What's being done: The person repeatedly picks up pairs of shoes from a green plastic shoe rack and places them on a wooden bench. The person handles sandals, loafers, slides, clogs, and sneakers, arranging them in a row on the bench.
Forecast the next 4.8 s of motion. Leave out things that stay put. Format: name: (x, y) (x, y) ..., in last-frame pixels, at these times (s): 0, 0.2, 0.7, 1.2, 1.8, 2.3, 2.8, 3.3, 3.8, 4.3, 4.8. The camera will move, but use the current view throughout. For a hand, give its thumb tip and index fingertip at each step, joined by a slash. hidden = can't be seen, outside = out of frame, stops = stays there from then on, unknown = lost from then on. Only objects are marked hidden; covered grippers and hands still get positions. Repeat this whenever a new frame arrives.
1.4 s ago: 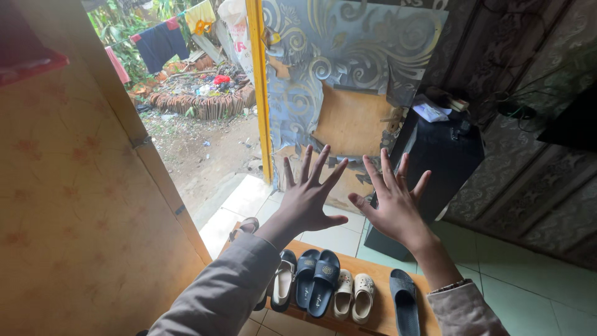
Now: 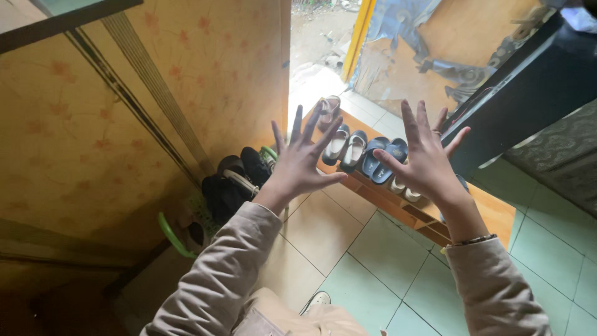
black canvas sneaker with white laces: (242, 183) (242, 183) (242, 183) (242, 183) (242, 183) (242, 183) (247, 163) (240, 131) (288, 129) (385, 127) (388, 133)
left hand: (345, 182)/(340, 121) (278, 176)/(264, 117) (177, 178)/(156, 127) (207, 177)/(198, 134) (223, 194)/(216, 164) (222, 195)/(213, 166) (217, 188)/(208, 158) (241, 156)/(228, 133) (290, 151)/(274, 125) (370, 143)/(360, 117) (334, 131)/(330, 88)
right hand: (376, 155)/(406, 103) (313, 151)/(338, 97) (215, 165)/(232, 120) (253, 172)/(271, 139) (255, 194)/(262, 168) (251, 196)/(257, 187) (258, 178)/(265, 177) (256, 150)/(261, 152) (298, 153)/(304, 141) (382, 149)/(385, 146) (389, 148)/(392, 154)

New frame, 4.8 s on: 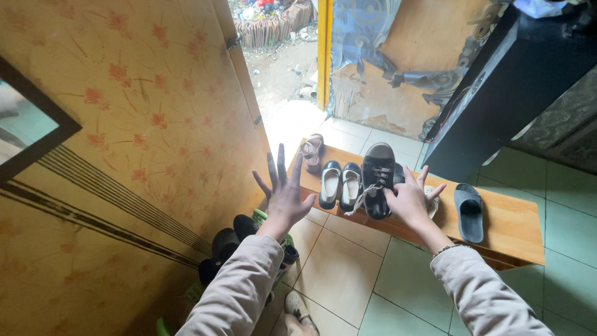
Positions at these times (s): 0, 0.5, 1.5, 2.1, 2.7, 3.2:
black canvas sneaker with white laces: (378, 178) (342, 159) (374, 163) (442, 171) (417, 170) (434, 179)
left hand: (316, 198)/(298, 153) (297, 174)/(285, 141) (341, 167)/(338, 139) (401, 167)/(402, 142) (399, 176)/(398, 156) (409, 181)/(408, 161)
right hand: (383, 191)/(390, 196) (354, 175)/(360, 182) (380, 182)/(384, 188) (447, 189)/(450, 194) (421, 184)/(423, 190) (441, 194)/(443, 200)

